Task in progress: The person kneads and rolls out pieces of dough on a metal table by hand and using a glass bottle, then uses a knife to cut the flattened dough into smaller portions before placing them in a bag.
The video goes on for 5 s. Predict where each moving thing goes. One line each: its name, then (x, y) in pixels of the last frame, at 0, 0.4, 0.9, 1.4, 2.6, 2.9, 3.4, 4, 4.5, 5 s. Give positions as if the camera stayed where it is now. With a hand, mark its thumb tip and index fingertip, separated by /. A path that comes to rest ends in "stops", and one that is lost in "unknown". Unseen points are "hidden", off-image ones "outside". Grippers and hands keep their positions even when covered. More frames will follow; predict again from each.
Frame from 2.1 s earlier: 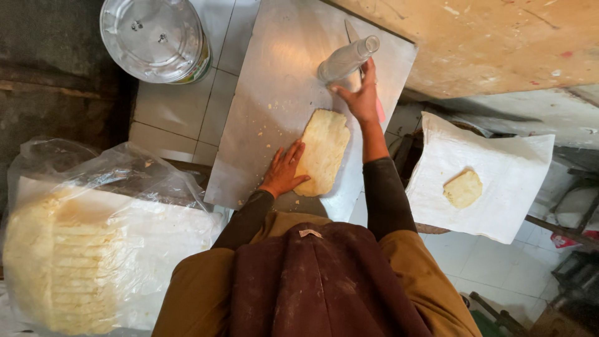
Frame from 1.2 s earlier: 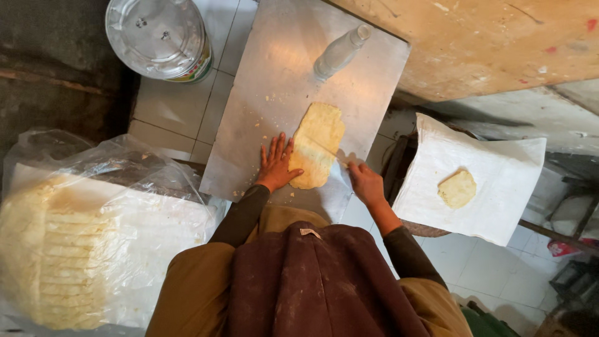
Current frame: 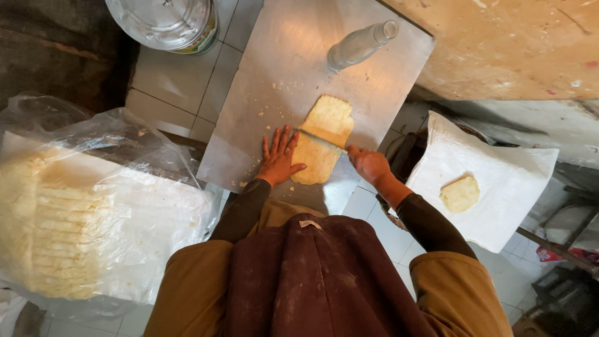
knife with pink handle: (339, 147) (340, 149) (343, 151) (387, 168) (381, 99) stops
flat rolled dough sheet: (322, 140) (322, 140) (322, 140) (323, 143) (323, 140) (324, 142) (325, 141) (333, 130) (341, 122) (331, 123)
left hand: (305, 167)/(294, 132) (301, 167)/(291, 132) (299, 166)/(288, 133) (310, 147)/(297, 136) (307, 137)/(306, 133) (310, 145)/(310, 139) (313, 159)/(312, 148) (319, 176)/(321, 167) (318, 143)/(330, 136) (316, 133)/(305, 110)
right hand: (351, 156)/(353, 151) (353, 158)/(357, 158) (367, 166)/(370, 164) (396, 180)/(403, 179) (321, 140)/(311, 130) (314, 135)/(309, 128) (333, 165)/(339, 144) (335, 179)/(337, 171) (345, 151)/(350, 142) (347, 125)/(358, 131)

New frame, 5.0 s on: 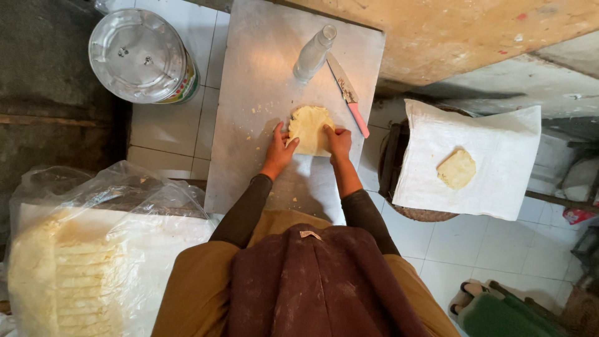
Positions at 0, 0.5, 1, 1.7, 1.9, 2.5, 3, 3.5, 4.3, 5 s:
flat rolled dough sheet: (312, 130) (311, 133) (310, 157) (460, 173) stops
clear plastic sheet: (109, 251) (109, 251) (109, 251) (109, 251) (109, 251) (109, 251) (109, 251) (103, 259) (92, 253) (88, 260)
left hand: (297, 142)/(282, 124) (295, 141)/(292, 132) (266, 147)/(278, 146) (169, 247)/(179, 245) (207, 265)/(208, 270) (173, 289)/(163, 302) (151, 257)/(132, 264) (160, 196)/(137, 195) (63, 293)/(66, 280) (72, 281)/(75, 269)
right hand: (324, 128)/(337, 131) (312, 134)/(322, 128) (317, 160)/(324, 148) (451, 202)/(456, 202) (398, 191)/(406, 190) (259, 188)/(255, 180) (191, 191)/(184, 173) (139, 195)/(136, 192) (90, 223)/(74, 218) (88, 215)/(66, 208)

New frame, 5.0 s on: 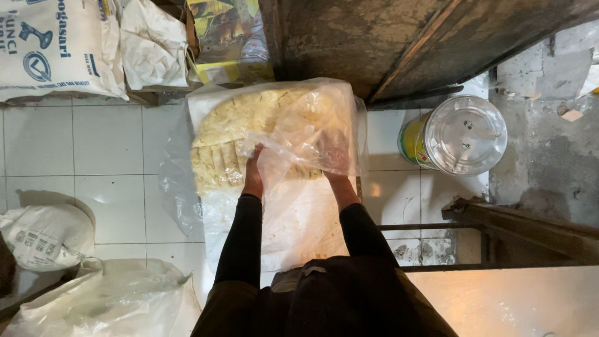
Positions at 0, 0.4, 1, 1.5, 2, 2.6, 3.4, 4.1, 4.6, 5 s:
thick piece of dough: hidden hidden (325, 144) (324, 146) (322, 153) (356, 266) outside outside outside outside
clear plastic sheet: (267, 145) (264, 143) (258, 145) (251, 150) (246, 152) (259, 184) (285, 159) stops
left hand: (258, 147)/(265, 143) (255, 146)/(262, 144) (248, 149)/(253, 146) (241, 152)/(249, 150) (236, 154)/(245, 149) (298, 218)/(294, 199) (371, 281)/(374, 274) outside outside outside
right hand: (319, 151)/(325, 135) (321, 146)/(326, 137) (310, 143)/(314, 134) (318, 146)/(321, 137) (319, 149)/(317, 143) (360, 255)/(350, 252) outside outside outside outside

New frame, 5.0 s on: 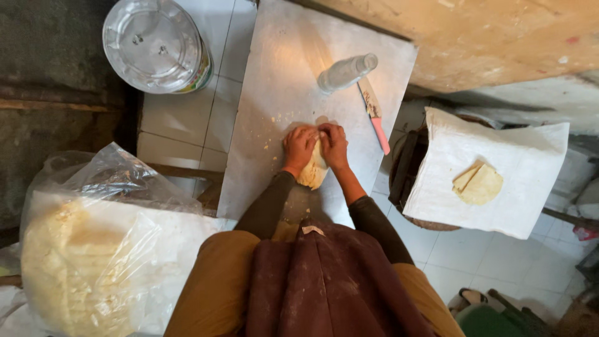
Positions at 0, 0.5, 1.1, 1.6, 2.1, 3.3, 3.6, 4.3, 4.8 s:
left hand: (315, 137)/(315, 129) (304, 180)/(312, 164) (309, 178)/(312, 166) (299, 176)/(294, 160) (301, 173)/(300, 158) (320, 165)/(307, 144) (315, 170)/(318, 147) (293, 168)/(295, 157) (294, 179)/(294, 165)
right hand: (321, 135)/(323, 128) (314, 182)/(315, 165) (323, 192)/(315, 177) (319, 191)/(313, 175) (319, 180)/(314, 162) (329, 162)/(326, 144) (327, 164)/(323, 144) (334, 171)/(332, 160) (313, 185)/(309, 168)

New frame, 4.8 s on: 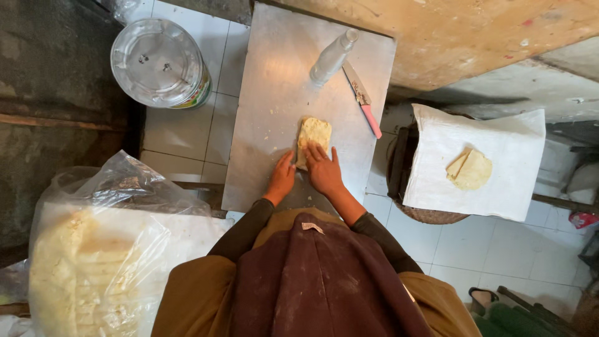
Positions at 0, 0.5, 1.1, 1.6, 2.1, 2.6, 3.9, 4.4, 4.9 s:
thick piece of dough: (314, 142) (312, 145) (310, 137) (308, 138) (310, 132) (310, 124) (311, 131) (315, 137) (311, 131)
left hand: (292, 166)/(291, 153) (295, 143)/(285, 131) (299, 136)/(288, 122) (293, 133)/(283, 120) (304, 109)/(296, 92) (306, 105)/(296, 89) (300, 92)/(286, 79) (275, 112)/(280, 102) (271, 114)/(269, 105)
right hand: (310, 167)/(305, 152) (326, 136)/(333, 123) (315, 132)/(329, 120) (314, 128)/(330, 115) (287, 126)/(288, 101) (285, 124)/(287, 98) (321, 95)/(332, 86) (287, 113)/(291, 97) (280, 111)/(276, 92)

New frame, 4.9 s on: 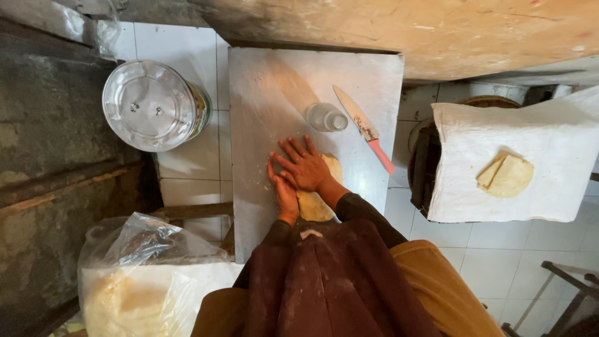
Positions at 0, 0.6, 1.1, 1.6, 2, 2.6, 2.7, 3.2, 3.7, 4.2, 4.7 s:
left hand: (273, 177)/(270, 160) (265, 188)/(272, 167) (267, 193)/(274, 174) (263, 194)/(272, 175) (263, 191)/(271, 173) (263, 200)/(279, 185) (262, 198)/(280, 183) (260, 200)/(276, 183) (261, 199)/(280, 185) stops
right hand: (282, 173)/(275, 152) (280, 185)/(276, 162) (275, 194)/(274, 163) (295, 190)/(298, 161) (293, 184)/(296, 156) (289, 204)/(287, 180) (289, 204)/(289, 179) (269, 208)/(263, 185) (269, 189)/(264, 164) (266, 191)/(263, 160) (285, 165)/(290, 135)

